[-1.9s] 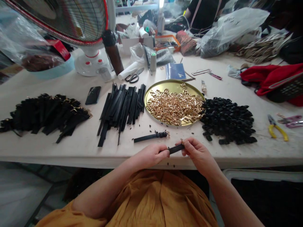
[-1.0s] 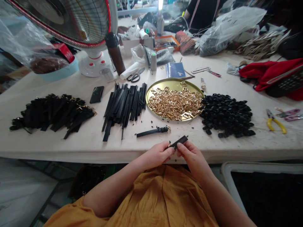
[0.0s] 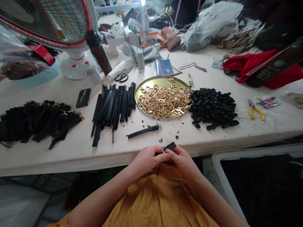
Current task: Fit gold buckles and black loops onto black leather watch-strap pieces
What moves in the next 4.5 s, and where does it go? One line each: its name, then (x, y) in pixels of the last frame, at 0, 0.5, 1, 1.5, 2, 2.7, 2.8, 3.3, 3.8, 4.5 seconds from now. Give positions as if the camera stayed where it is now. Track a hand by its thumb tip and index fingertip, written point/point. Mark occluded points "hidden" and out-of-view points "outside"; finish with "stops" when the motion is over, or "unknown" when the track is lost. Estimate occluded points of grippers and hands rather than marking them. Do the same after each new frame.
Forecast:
black leather strap: (168, 148) (174, 141) (173, 135) (169, 136) (163, 135) (163, 135) (164, 135) (163, 138) (165, 143) (166, 136)
gold buckle: (163, 151) (165, 141) (165, 137) hidden hidden hidden hidden hidden hidden (164, 138)
small black loop: hidden hidden hidden (190, 116) (173, 133) (170, 134) (171, 134) (170, 136) (171, 140) hidden
left hand: (170, 154)/(162, 160) (170, 145)/(165, 149) (174, 139)/(172, 135) (171, 137)/(168, 141) (164, 135)/(163, 140) (164, 138)/(163, 142) (164, 138)/(163, 142) (163, 139)/(163, 144) (168, 142)/(168, 148) (165, 141)/(167, 135)
right hand: (166, 150)/(164, 150) (171, 144)/(171, 146) (179, 139)/(175, 139) (188, 119)/(189, 122) (175, 132)/(173, 128) (172, 133)/(172, 131) (173, 132)/(172, 131) (172, 135)/(171, 132) (173, 138)/(171, 137) (170, 138)/(169, 141)

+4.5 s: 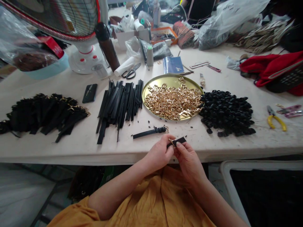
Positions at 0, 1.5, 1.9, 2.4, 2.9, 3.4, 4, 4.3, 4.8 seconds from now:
black leather strap: (176, 142) (174, 149) (174, 151) (174, 160) (164, 141) (154, 134) stops
gold buckle: (171, 142) (178, 145) (185, 151) (185, 161) (180, 144) (176, 131) stops
black leather strap: hidden hidden hidden hidden hidden hidden (170, 166) (177, 161) (176, 145)
small black loop: hidden hidden hidden hidden hidden hidden hidden (211, 129) (199, 132)
left hand: (173, 146)/(175, 139) (175, 153)/(177, 150) (172, 155)/(178, 151) (173, 163)/(173, 168) (168, 144)/(165, 144) (134, 108)/(134, 110) (180, 161)/(182, 161) (186, 155)/(190, 149) (182, 145)/(184, 146)
right hand: (178, 143)/(177, 145) (178, 147)/(179, 144) (178, 149)/(179, 147) (177, 157)/(174, 153) (171, 138)/(167, 136) (173, 133)/(173, 128) (190, 137)/(187, 141) (210, 130)/(212, 128) (202, 131)/(199, 129)

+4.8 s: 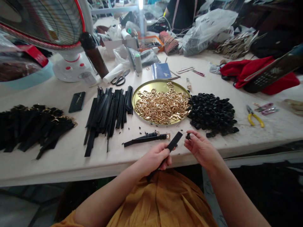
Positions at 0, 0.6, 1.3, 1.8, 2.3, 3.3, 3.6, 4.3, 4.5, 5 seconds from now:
black leather strap: (167, 151) (169, 149) (171, 151) (160, 139) (153, 136) (158, 153) (161, 147) (164, 159) (167, 157) (168, 157)
small black loop: (188, 136) (180, 140) (175, 150) hidden hidden hidden hidden hidden hidden hidden
gold buckle: hidden hidden hidden hidden (170, 119) (170, 160) (169, 152) (169, 154) (165, 157) (169, 159)
left hand: (172, 152)/(175, 151) (165, 155)/(167, 162) (169, 155)/(168, 161) (161, 141)/(162, 146) (158, 136)/(158, 141) (167, 156)/(171, 157) (165, 151)/(168, 150) (168, 164)/(171, 162) (168, 165)/(168, 165) (168, 163)/(167, 168)
right hand: (191, 135)/(188, 133) (182, 140)/(183, 141) (178, 150)/(176, 151) (171, 131)/(170, 133) (171, 124)/(172, 125) (170, 170)/(162, 148) (166, 158)/(163, 146) (169, 155)/(167, 151) (167, 158)/(165, 158) (172, 155)/(172, 156)

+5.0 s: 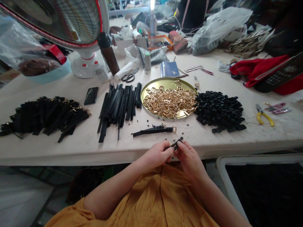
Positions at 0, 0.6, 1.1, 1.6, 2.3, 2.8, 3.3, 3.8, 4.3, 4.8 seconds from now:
black leather strap: (174, 145) (175, 144) (175, 145) (178, 146) (178, 138) (177, 143) (175, 146) (172, 137) (174, 139) (175, 142)
small black loop: hidden hidden hidden hidden (214, 129) (198, 137) (182, 141) (185, 137) (184, 136) (181, 140)
left hand: (174, 149)/(173, 154) (176, 148)/(172, 152) (173, 148)/(171, 153) (173, 147)/(169, 150) (181, 141)/(181, 140) (181, 147)/(179, 141) (177, 150)/(182, 146) (173, 139)/(174, 141) (174, 141)/(175, 145) (176, 144)/(176, 149)
right hand: (178, 143)/(177, 145) (173, 148)/(173, 146) (175, 147)/(173, 148) (175, 146)/(176, 148) (216, 132)/(213, 129) (199, 138)/(201, 140) (182, 144)/(184, 146) (185, 138)/(188, 142) (184, 139)/(184, 134) (183, 143)/(182, 135)

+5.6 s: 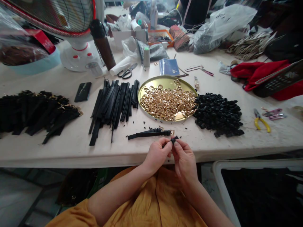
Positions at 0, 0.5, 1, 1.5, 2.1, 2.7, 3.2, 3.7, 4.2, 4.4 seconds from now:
black leather strap: (172, 141) (176, 149) (177, 159) (169, 155) (171, 158) (171, 166) (174, 164) (173, 162) (175, 168) (175, 169)
gold buckle: hidden (174, 153) (171, 155) (179, 154) (185, 157) (186, 169) (188, 165) (186, 164) (190, 170) (191, 170)
small black loop: (174, 140) (178, 147) hidden hidden hidden hidden hidden hidden hidden hidden
left hand: (173, 143)/(174, 146) (171, 152)/(170, 144) (171, 158)/(170, 153) (172, 158)/(170, 157) (170, 166)/(171, 163) (170, 169)/(172, 167) (173, 162)/(172, 168) (170, 163)/(166, 172) (172, 168)/(168, 174) (172, 172)/(169, 176)
right hand: (179, 141)/(179, 140) (180, 145)/(178, 145) (186, 155)/(178, 154) (178, 154)/(175, 156) (177, 156)/(175, 153) (175, 166)/(171, 164) (178, 161)/(173, 152) (176, 162)/(173, 161) (179, 168)/(173, 159) (180, 167)/(174, 157)

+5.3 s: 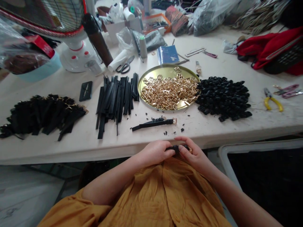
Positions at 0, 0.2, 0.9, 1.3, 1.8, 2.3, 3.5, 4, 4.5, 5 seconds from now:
black leather strap: (175, 149) (176, 152) (178, 155) (176, 152) (169, 144) (153, 130) (156, 126) stops
gold buckle: (187, 148) (190, 152) (193, 155) (189, 152) (177, 140) hidden (173, 120) stops
black leather strap: hidden hidden hidden hidden hidden hidden hidden (177, 135) (170, 139) (167, 140)
left hand: (174, 152)/(170, 156) (175, 154)/(170, 162) (177, 154)/(174, 161) (176, 155)/(177, 156) (170, 147)/(171, 142) (145, 112)/(143, 114) (191, 177)/(200, 153) (171, 137)/(172, 139) (174, 137)/(177, 128) (173, 136)/(173, 133)
right hand: (179, 147)/(175, 141) (179, 150)/(174, 142) (180, 153)/(174, 144) (179, 149)/(174, 140) (175, 142)/(171, 134) (166, 123)/(165, 117) unknown

